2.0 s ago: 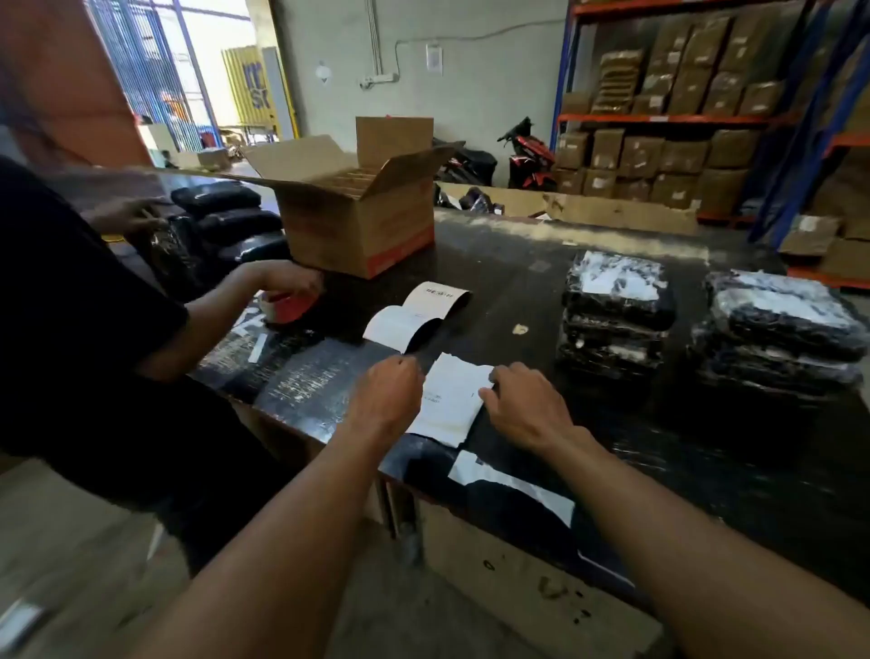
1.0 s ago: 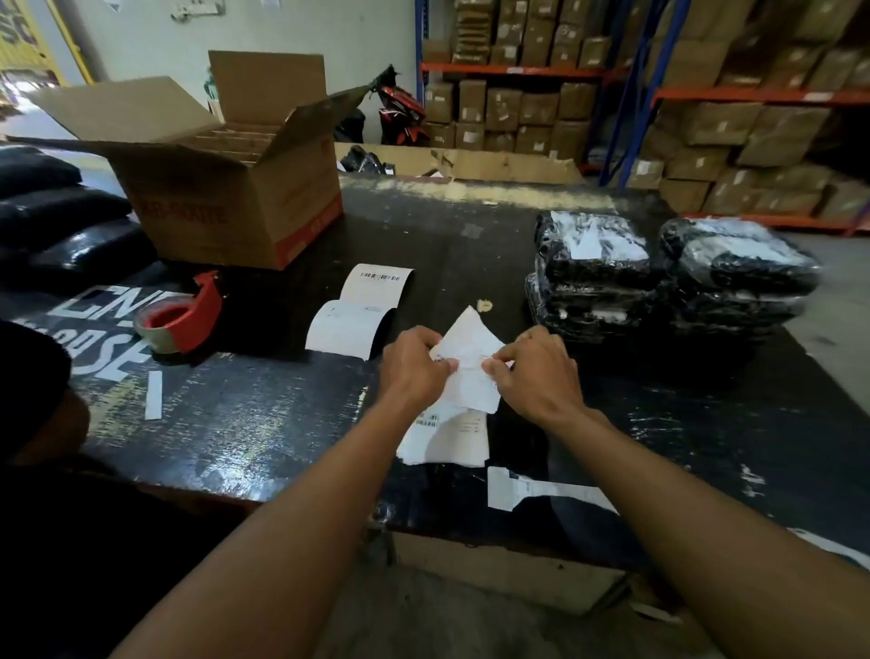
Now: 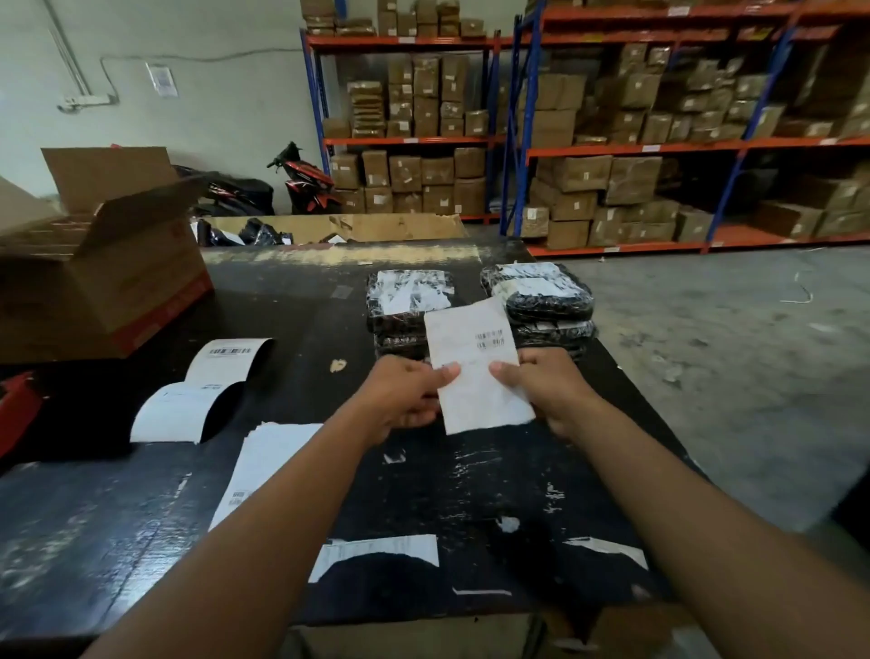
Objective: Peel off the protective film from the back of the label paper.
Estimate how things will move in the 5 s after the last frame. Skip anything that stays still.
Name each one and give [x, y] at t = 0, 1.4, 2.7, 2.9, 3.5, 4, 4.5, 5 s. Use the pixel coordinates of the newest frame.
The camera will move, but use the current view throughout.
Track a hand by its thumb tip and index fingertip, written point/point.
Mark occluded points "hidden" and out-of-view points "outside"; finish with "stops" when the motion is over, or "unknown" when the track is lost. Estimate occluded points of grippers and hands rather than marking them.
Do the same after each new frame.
white barcode shipping label: [477, 365] [511, 317] [495, 402] [493, 405] [488, 404] [472, 369] [428, 370] [347, 351]
white label backing film: hidden hidden hidden hidden hidden [460, 363] [420, 362] [311, 348]
left hand: [457, 373]/[445, 385] [471, 382]/[477, 380] [486, 367]/[498, 367] [489, 367]/[498, 368] [490, 369]/[496, 372] [451, 374]/[455, 371] [418, 367]/[423, 366] [287, 364]/[293, 364]
right hand: [490, 370]/[489, 368] [498, 372]/[501, 365] [494, 359]/[492, 355] [498, 361]/[494, 357] [497, 367]/[493, 363] [485, 365]/[477, 359] [429, 358]/[435, 356] [381, 353]/[379, 351]

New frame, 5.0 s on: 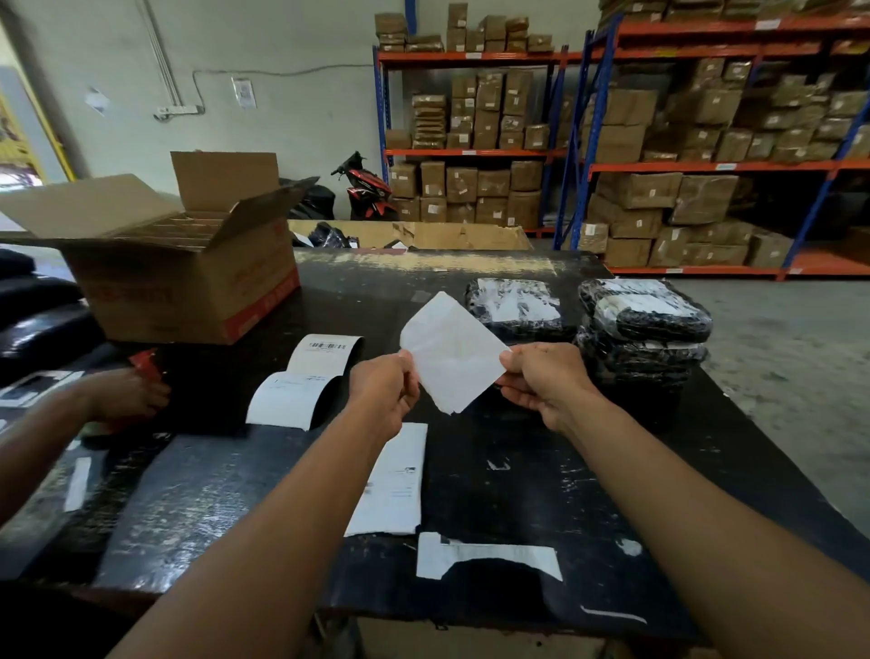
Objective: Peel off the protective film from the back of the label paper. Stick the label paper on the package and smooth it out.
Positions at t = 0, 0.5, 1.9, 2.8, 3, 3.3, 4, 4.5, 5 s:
white barcode shipping label: [469, 353] [459, 361] [404, 294] [622, 294] [655, 279] [647, 284] [640, 296] [637, 298] [633, 300]
white label backing film: [427, 348] [371, 365] [413, 373] stops
left hand: [410, 362]/[417, 362] [323, 368]/[323, 369] [391, 299]/[386, 289] [595, 283]/[592, 287] [628, 272]/[628, 275] [625, 274]/[623, 278] [621, 282]/[595, 277] [624, 285]/[587, 273] [617, 287]/[591, 297]
right hand: [502, 358]/[499, 356] [503, 359]/[496, 352] [408, 325]/[408, 325] [655, 279]/[654, 289] [683, 273]/[686, 279] [675, 279]/[677, 281] [665, 289]/[686, 281] [678, 292]/[684, 291] [659, 292]/[678, 297]

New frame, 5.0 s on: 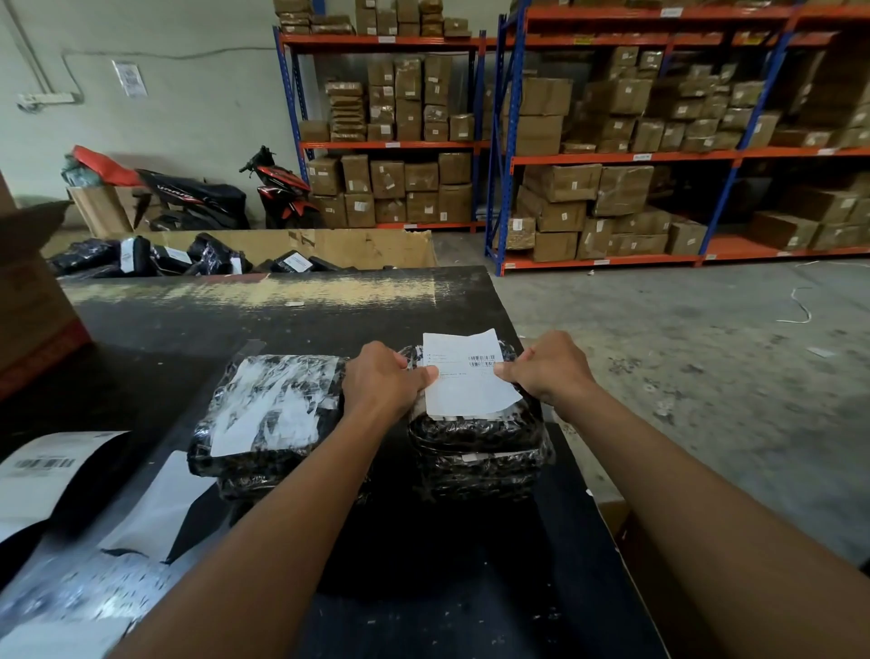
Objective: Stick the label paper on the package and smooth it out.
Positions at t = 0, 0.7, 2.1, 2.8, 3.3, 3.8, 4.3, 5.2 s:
left hand: [436, 363]/[406, 376] [453, 377]/[459, 351] [442, 375]/[454, 358] [439, 374]/[451, 357] [447, 386]/[453, 359] [448, 391]/[454, 360] [446, 390]/[450, 360] [468, 455]/[469, 384]
right hand: [491, 367]/[519, 372] [501, 365]/[513, 375] [510, 357]/[485, 354] [476, 357]/[467, 343] [496, 394]/[488, 354] [499, 431]/[496, 385] [549, 420]/[532, 394] [495, 404]/[481, 370]

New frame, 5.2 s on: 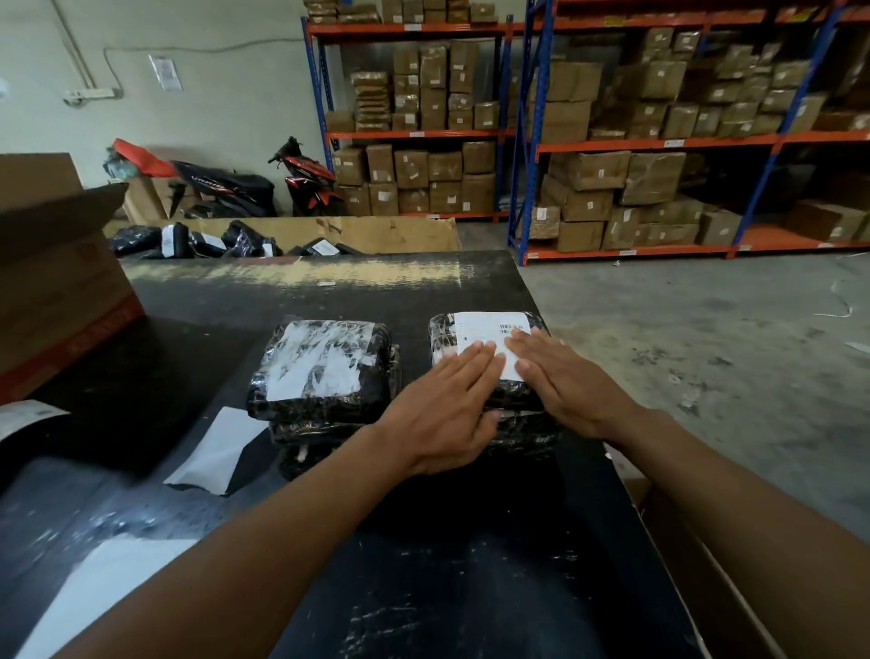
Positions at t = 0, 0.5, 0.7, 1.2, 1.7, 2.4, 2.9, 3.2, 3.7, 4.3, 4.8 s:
white barcode shipping label: [492, 344] [492, 344] [492, 344] [492, 344] [492, 344] [492, 344] [494, 348] [491, 349] [503, 332] [551, 501] [589, 657]
black plastic-wrapped package: [489, 359] [489, 359] [489, 359] [489, 359] [489, 359] [489, 359] [492, 359] [489, 361] [500, 343] [545, 514] outside
left hand: [495, 406]/[496, 343] [472, 350]/[491, 318] [430, 366]/[461, 345] [429, 320]/[453, 301] [458, 301]/[439, 327] [461, 329]/[442, 339] [472, 346]/[437, 322] [469, 349]/[440, 335] [484, 330]/[434, 305] [524, 526]/[487, 480] outside/[507, 629]
right hand: [520, 363]/[507, 335] [522, 364]/[507, 336] [522, 367]/[504, 339] [522, 363]/[506, 336] [521, 364]/[503, 339] [515, 363]/[504, 338] [504, 341]/[538, 326] [510, 339]/[517, 330] [528, 327]/[538, 309] [589, 522]/[599, 498] outside

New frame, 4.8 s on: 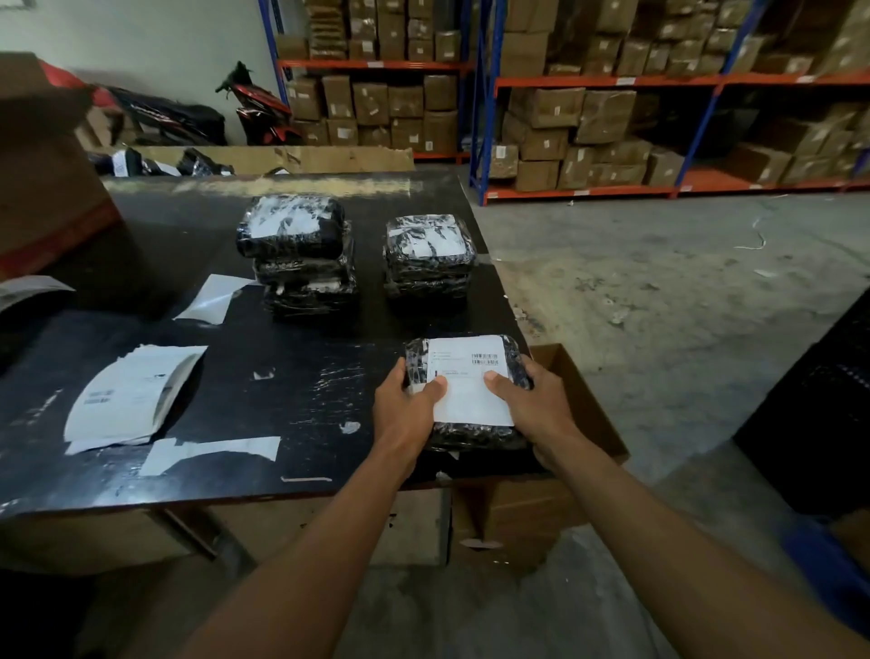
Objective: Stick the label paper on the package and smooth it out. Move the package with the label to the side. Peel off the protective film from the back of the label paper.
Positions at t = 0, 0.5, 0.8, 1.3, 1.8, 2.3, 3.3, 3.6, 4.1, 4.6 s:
white barcode shipping label: [132, 394] [132, 394] [132, 394] [132, 394] [190, 395] [193, 378] [405, 232] [402, 234] [395, 263] [350, 288]
left hand: [443, 380]/[417, 357] [443, 382]/[407, 359] [431, 366]/[388, 357] [141, 350]/[150, 344] [126, 395]/[95, 385] [103, 361]/[93, 357] [328, 267]/[334, 268] [323, 268]/[331, 270] [319, 250]/[320, 256] [321, 243]/[322, 250]
right hand: [487, 374]/[493, 359] [488, 376]/[493, 360] [486, 361]/[502, 359] [258, 355]/[254, 358] [139, 393]/[170, 395] [152, 385]/[175, 380] [371, 222]/[385, 221] [368, 224]/[379, 224] [358, 245]/[381, 252] [330, 258]/[335, 246]

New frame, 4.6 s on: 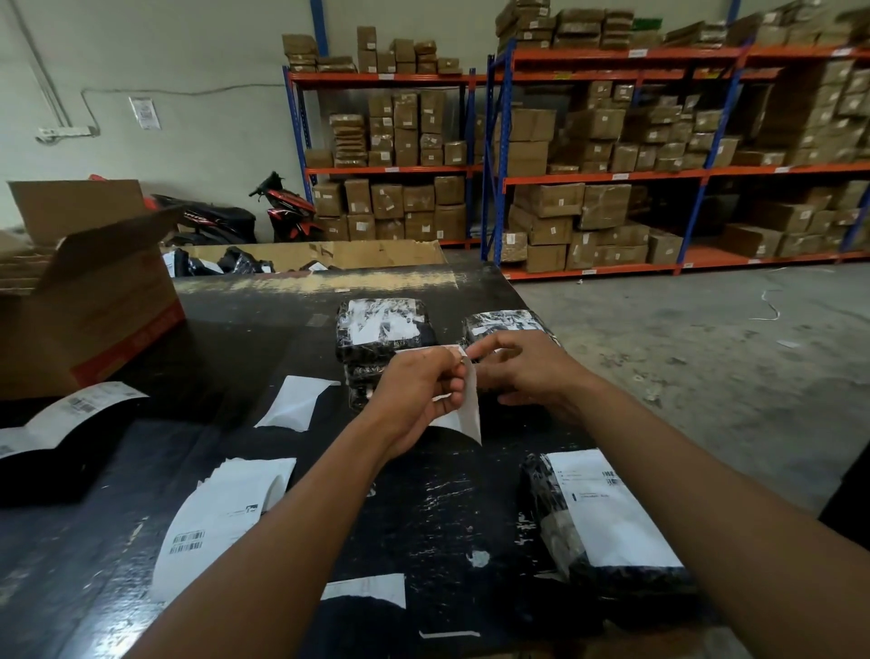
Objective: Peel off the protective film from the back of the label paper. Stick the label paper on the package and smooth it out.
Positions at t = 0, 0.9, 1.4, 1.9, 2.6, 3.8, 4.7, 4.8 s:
white barcode shipping label: [455, 394] [445, 361] [451, 365] [446, 361] [431, 377] [355, 410] [351, 318] [358, 302]
white label backing film: [449, 397] [423, 354] [429, 357] [417, 357] [350, 386] [262, 413] [258, 434] [258, 434]
left hand: [459, 358]/[468, 367] [437, 370]/[444, 371] [450, 360]/[448, 362] [417, 356]/[416, 361] [289, 376]/[295, 385] [271, 422]/[254, 399] [360, 310]/[353, 304] [368, 313]/[360, 293]
right hand: [466, 372]/[465, 358] [481, 353]/[468, 358] [488, 357]/[472, 351] [472, 361]/[481, 351] [481, 367]/[475, 361] [410, 407]/[400, 406] [363, 344]/[364, 337] [374, 356]/[372, 345]

